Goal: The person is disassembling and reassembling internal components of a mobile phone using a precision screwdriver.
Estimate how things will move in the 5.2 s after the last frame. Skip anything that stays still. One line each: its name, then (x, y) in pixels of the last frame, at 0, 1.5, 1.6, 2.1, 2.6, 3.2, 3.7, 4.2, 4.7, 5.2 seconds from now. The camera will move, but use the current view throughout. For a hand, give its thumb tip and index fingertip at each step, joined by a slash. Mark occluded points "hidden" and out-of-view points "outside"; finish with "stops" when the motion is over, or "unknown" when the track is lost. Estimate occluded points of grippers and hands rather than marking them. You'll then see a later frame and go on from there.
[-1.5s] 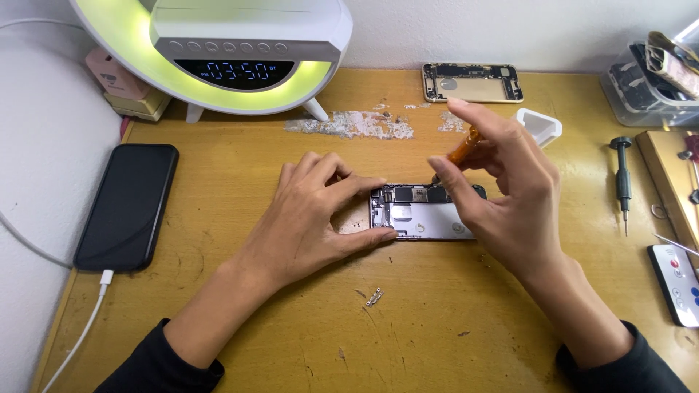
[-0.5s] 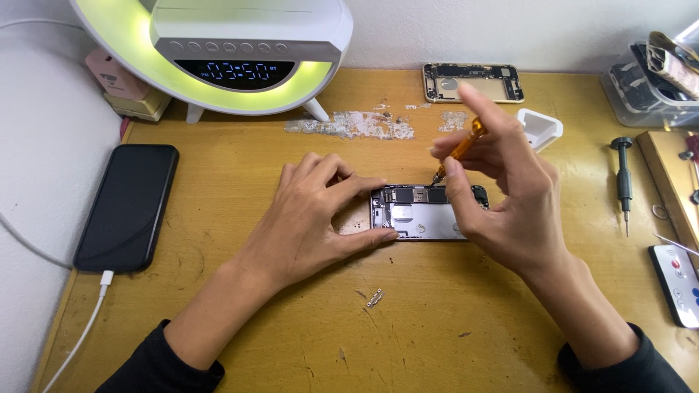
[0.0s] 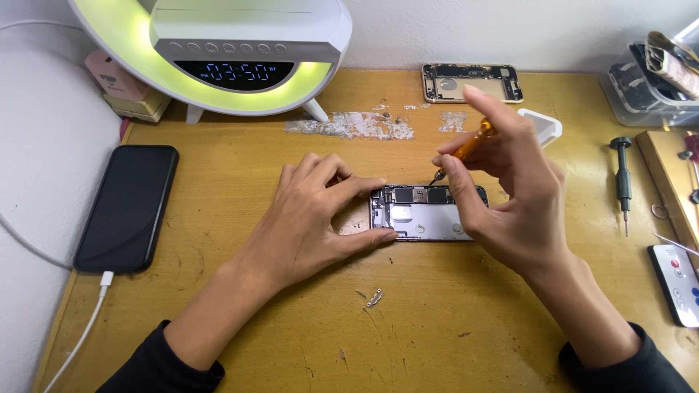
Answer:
orange precision screwdriver: (463, 151) (433, 152) (434, 152) (434, 152) (436, 150) (438, 149) (441, 145) (471, 133) (493, 133) (490, 136)
left hand: (390, 240)/(386, 184) (395, 240)/(377, 176) (393, 238)/(375, 179) (392, 233)/(385, 180) (391, 233)/(378, 187) (377, 192)/(365, 173) (381, 176)/(376, 174) (374, 180)/(366, 177) stops
right hand: (445, 159)/(471, 93) (405, 159)/(444, 102) (404, 160)/(445, 103) (405, 160)/(444, 104) (410, 154)/(451, 101) (408, 152)/(455, 97) (415, 146)/(462, 95) (446, 128)/(502, 79) (466, 131)/(512, 76) (461, 137)/(504, 82)

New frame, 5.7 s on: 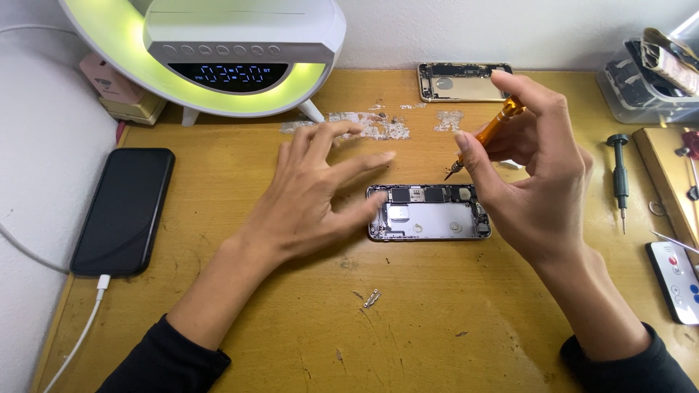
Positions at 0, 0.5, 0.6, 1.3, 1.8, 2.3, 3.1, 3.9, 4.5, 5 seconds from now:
orange precision screwdriver: (487, 134) (482, 142) (484, 143) (484, 149) (481, 155) (483, 155) (484, 156) (483, 152) (491, 144) (436, 172)
left hand: (383, 200)/(390, 159) (389, 214)/(387, 177) (389, 210)/(385, 179) (385, 211)/(376, 177) (391, 230)/(384, 191) (390, 231)/(387, 191) (391, 230)/(387, 192) (390, 232)/(387, 192) (391, 234)/(389, 187) (393, 226)/(382, 168)
right hand: (457, 135)/(499, 79) (454, 143)/(491, 88) (458, 145)/(492, 91) (457, 150)/(489, 99) (451, 160)/(479, 110) (470, 165)/(491, 103) (455, 161)/(488, 106) (462, 160)/(486, 99) (466, 148)/(521, 86) (409, 175)/(451, 113)

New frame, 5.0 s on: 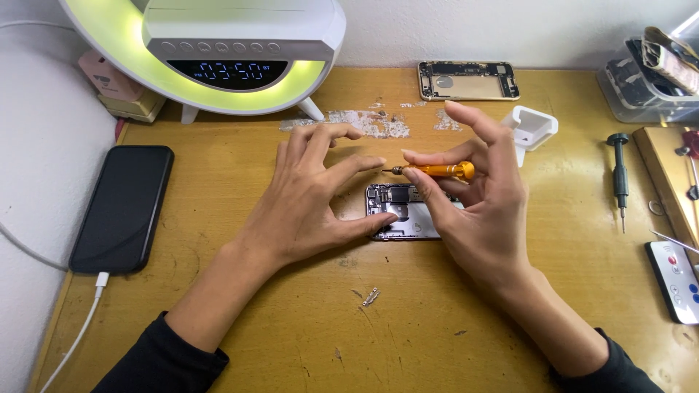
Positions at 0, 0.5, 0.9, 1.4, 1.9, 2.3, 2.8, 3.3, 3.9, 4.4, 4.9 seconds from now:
orange precision screwdriver: (435, 170) (434, 174) (436, 174) (493, 143) (496, 144) (495, 147) (484, 153) (487, 150) stops
left hand: (392, 224)/(381, 167) (392, 223)/(384, 175) (393, 225)/(389, 175) (393, 227)/(385, 170) (393, 230)/(387, 166) (393, 232)/(392, 187) (394, 250)/(396, 188) (393, 236)/(396, 188) stops
right hand: (409, 173)/(450, 111) (408, 174)/(449, 112) (409, 174)/(448, 111) (471, 143)/(531, 86) (473, 145)/(517, 90) (469, 145)/(507, 95) (462, 159)/(477, 113) (457, 157)/(487, 102) (467, 155)/(487, 96) (459, 154)/(493, 94) (474, 157)/(495, 89)

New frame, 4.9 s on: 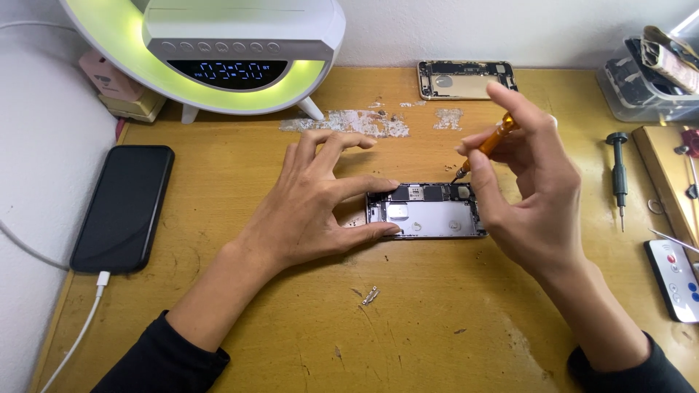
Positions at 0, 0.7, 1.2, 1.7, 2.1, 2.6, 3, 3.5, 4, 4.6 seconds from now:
orange precision screwdriver: (486, 146) (486, 146) (499, 142) (448, 168) (446, 167) (446, 167) (443, 165) (442, 160) (443, 158) (502, 152)
left hand: (393, 237)/(393, 188) (392, 236)/(394, 187) (393, 237)/(395, 188) (396, 225)/(386, 169) (397, 227)/(399, 170) (397, 225)/(392, 174) (397, 225)/(403, 166) (396, 223)/(399, 171) (394, 222)/(395, 176) (393, 220)/(393, 167)
right hand: (473, 156)/(494, 88) (473, 157)/(497, 85) (466, 150)/(524, 86) (418, 173)/(464, 103) (417, 172)/(459, 104) (418, 172)/(456, 106) (420, 178)/(452, 108) (420, 173)/(445, 106) (422, 170)/(449, 104) (466, 159)/(526, 91)

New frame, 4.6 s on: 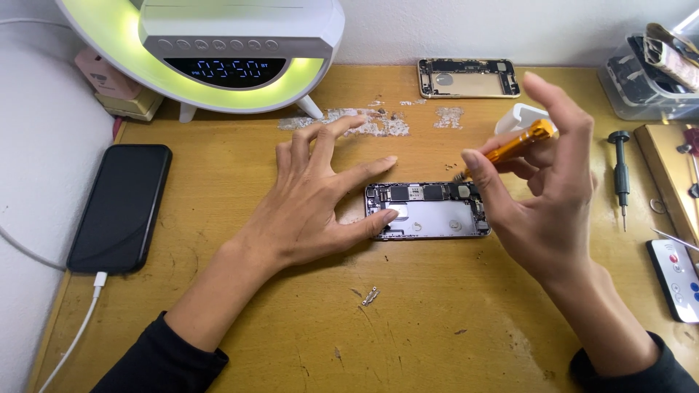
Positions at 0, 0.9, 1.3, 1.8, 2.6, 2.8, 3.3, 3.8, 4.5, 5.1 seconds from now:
orange precision screwdriver: (503, 151) (504, 155) (503, 159) (504, 160) (504, 169) (504, 170) (508, 173) (497, 170) stops
left hand: (393, 219)/(393, 165) (394, 234)/(397, 183) stops
right hand: (467, 157)/(528, 88) (471, 155)/(504, 103) (465, 156)/(502, 113) (467, 155)/(504, 109) (461, 162)/(503, 140) (462, 160)/(498, 139) (464, 161)/(502, 148) (467, 175)/(480, 144) (478, 173)/(487, 137) (477, 176)/(481, 141)

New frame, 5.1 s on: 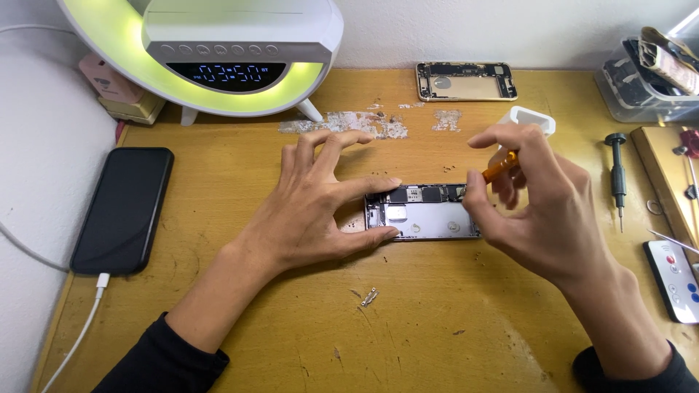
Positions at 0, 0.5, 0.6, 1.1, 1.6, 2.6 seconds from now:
orange precision screwdriver: (494, 172) (497, 171) (496, 171) (499, 169) (505, 166) (441, 166)
left hand: (392, 240)/(397, 185) (393, 239)/(396, 186) (393, 239)/(397, 185) (393, 239)/(397, 185) (393, 239)/(396, 185) (396, 228)/(392, 169)
right hand: (475, 178)/(478, 143) (467, 171)/(483, 143) (478, 174)/(481, 146) (469, 171)/(489, 142) (472, 166)/(495, 129) (426, 173)/(440, 145)

